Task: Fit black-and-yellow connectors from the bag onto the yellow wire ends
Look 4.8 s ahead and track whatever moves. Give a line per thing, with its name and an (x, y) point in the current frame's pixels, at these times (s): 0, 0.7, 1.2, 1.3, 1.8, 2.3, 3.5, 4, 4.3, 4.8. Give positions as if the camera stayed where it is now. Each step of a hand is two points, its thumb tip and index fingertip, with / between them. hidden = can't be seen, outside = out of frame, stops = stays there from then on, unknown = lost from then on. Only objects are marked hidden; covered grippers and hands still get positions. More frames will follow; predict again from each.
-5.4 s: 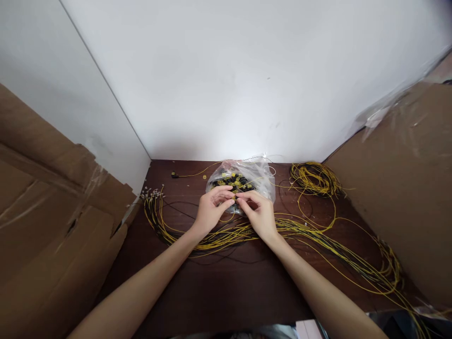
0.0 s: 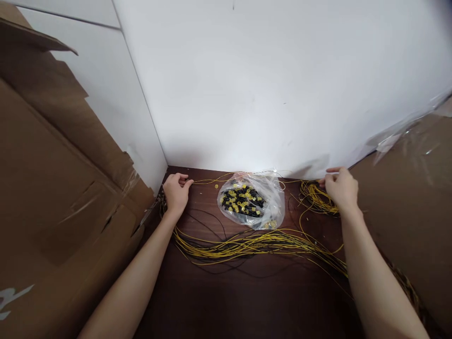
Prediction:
black-and-yellow connector: (184, 181) (189, 183) (193, 184) stops
thin yellow wire: hidden hidden hidden hidden (212, 221) (216, 215) (216, 226) (216, 229) (217, 224) (217, 223)
left hand: (191, 180)/(189, 178) (194, 182)/(191, 178) (229, 201)/(234, 201) (235, 207)/(239, 208) (185, 185)/(197, 181) (177, 196)/(188, 188) (178, 194)/(187, 189) (183, 192)/(190, 190) (186, 191)/(187, 187) (186, 191)/(186, 177)
right hand: (328, 176)/(325, 171) (237, 233)/(234, 234) (230, 235)/(232, 242) (231, 235)/(233, 242) (238, 228)/(240, 237) (248, 220)/(247, 227) (250, 223)/(250, 230) stops

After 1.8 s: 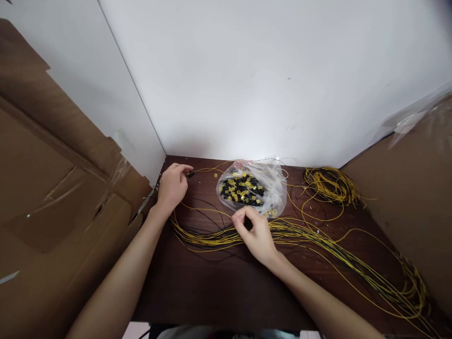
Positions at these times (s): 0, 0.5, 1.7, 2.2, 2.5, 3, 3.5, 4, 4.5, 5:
thin yellow wire: (208, 210) (213, 204) (214, 215) (215, 218) (215, 213) (215, 212) (215, 215) stops
left hand: (181, 175)/(194, 170) (175, 186)/(186, 178) (176, 183)/(185, 178) (181, 181)/(188, 180) (184, 181)/(185, 177) (184, 181)/(184, 166) (185, 179)/(188, 173) (187, 180)/(185, 182) (183, 183)/(180, 185) (179, 190)/(179, 189)
right hand: (236, 217)/(237, 226) (246, 208)/(245, 216) (248, 212)/(248, 219) (247, 212)/(246, 220) (246, 212)/(246, 219) (246, 213)/(246, 221) (245, 214)/(246, 221) (244, 215)/(245, 221) stops

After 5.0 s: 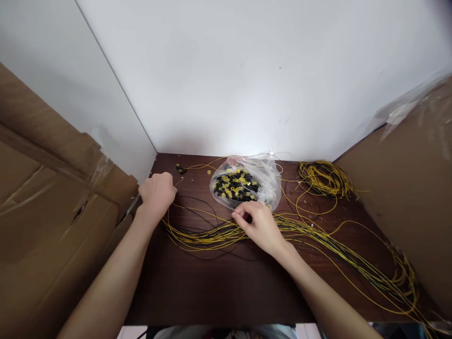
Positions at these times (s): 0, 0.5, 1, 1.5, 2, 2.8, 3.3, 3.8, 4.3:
thin yellow wire: (208, 214) (207, 215) (211, 251) (214, 252) (217, 255) (221, 260) stops
left hand: (171, 189)/(171, 188) (179, 185)/(174, 187) (185, 170)/(184, 170) (191, 169)/(187, 170) (191, 166)/(187, 169) (200, 172)/(196, 172) (202, 175)/(200, 172) (204, 178)/(203, 178) (204, 177)/(201, 176)
right hand: (235, 214)/(236, 220) (229, 221)/(231, 225) (238, 212)/(237, 217) (246, 204)/(245, 210) (247, 204)/(244, 208) (253, 200)/(245, 199) (245, 205)/(237, 200) (247, 205)/(238, 204) (248, 204)/(240, 202)

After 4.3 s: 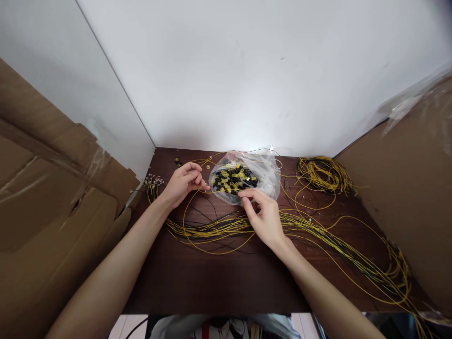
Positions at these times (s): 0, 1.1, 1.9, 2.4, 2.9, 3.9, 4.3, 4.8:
left hand: (203, 172)/(200, 171) (204, 171)/(204, 169) (202, 167)/(210, 166) (185, 154)/(208, 159) (204, 175)/(213, 174) (213, 190)/(216, 190) (216, 189)/(217, 188) (216, 192)/(219, 192)
right hand: (246, 199)/(238, 197) (249, 197)/(241, 190) (249, 196)/(243, 189) (250, 195)/(245, 188) (250, 193)/(247, 186) (262, 188)/(259, 184) (265, 186)/(261, 182) (263, 186)/(262, 182)

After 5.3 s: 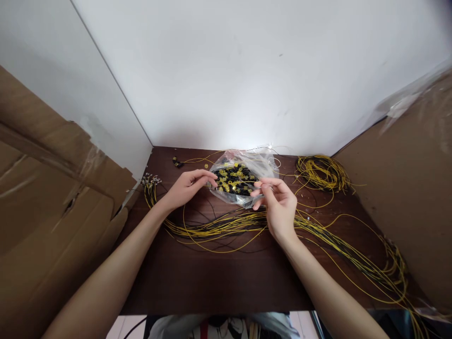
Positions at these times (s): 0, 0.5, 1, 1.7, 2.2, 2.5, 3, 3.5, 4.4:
thin yellow wire: (219, 252) (220, 258) (221, 257) (218, 261) (220, 262) (220, 261) (221, 263) (221, 262) (222, 257)
left hand: (211, 177)/(219, 180) (177, 154)/(194, 166) (184, 153)/(204, 175) (196, 162)/(210, 163) (202, 170)/(207, 164) (204, 176)/(207, 168) (203, 170)/(204, 169) (234, 192)/(235, 195) (195, 160)/(191, 162)
right hand: (264, 185)/(262, 182) (270, 183)/(267, 183) (270, 184)/(267, 184) (274, 183)/(272, 182) (274, 182)/(272, 182) (274, 183)/(272, 182) (267, 184)/(265, 182) (246, 193)/(244, 190) (251, 197)/(248, 202)

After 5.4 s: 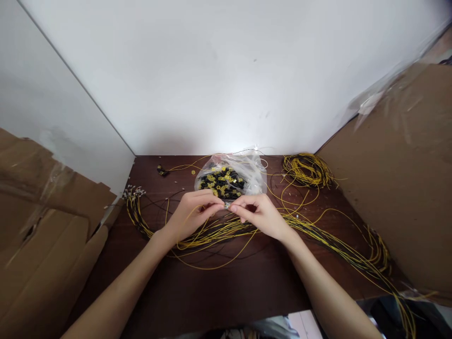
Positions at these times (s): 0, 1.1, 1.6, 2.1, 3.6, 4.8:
thin yellow wire: (208, 268) (209, 271) (210, 271) (213, 271) (216, 281) (218, 288)
left hand: (224, 206)/(226, 210) (180, 171)/(180, 172) (194, 186)/(197, 191) (216, 192)/(217, 198) (225, 205)/(224, 200) (227, 207)/(229, 203)
right hand: (232, 209)/(229, 214) (294, 182)/(296, 186) (336, 163)/(335, 170) (247, 190)/(241, 191) (232, 203)/(230, 208) (234, 206)/(234, 212)

